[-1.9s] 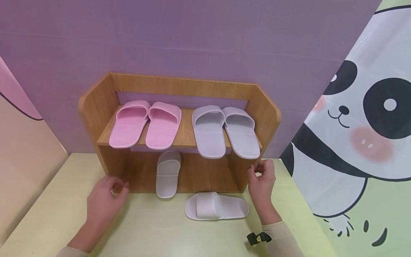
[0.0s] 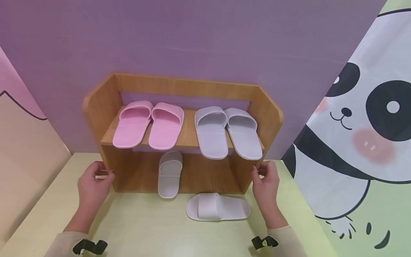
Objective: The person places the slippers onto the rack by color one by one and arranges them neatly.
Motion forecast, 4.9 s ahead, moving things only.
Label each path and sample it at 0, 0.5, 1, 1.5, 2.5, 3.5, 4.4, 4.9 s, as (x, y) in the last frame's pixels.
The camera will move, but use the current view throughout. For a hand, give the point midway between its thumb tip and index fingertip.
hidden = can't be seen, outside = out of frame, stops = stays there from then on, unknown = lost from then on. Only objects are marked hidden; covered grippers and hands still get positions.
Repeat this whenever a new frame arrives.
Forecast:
white slipper with ribbed strap: (218, 208) (218, 208) (218, 208) (218, 208) (218, 208) (213, 212) (210, 202) (212, 187)
right hand: (262, 165) (266, 173) (238, 199) (232, 208) (235, 209) (233, 218) (231, 209) (231, 198)

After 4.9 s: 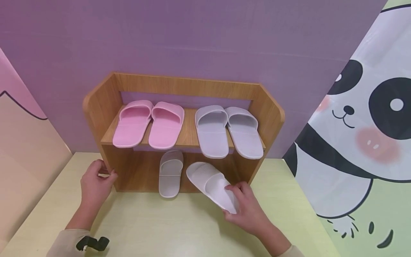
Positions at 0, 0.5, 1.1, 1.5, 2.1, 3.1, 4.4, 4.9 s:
white slipper with ribbed strap: (213, 186) (212, 177) (209, 170) (206, 169) (203, 167) (197, 169) (194, 172) (194, 172)
right hand: (232, 197) (229, 189) (222, 181) (218, 177) (213, 175) (206, 174) (201, 177) (201, 177)

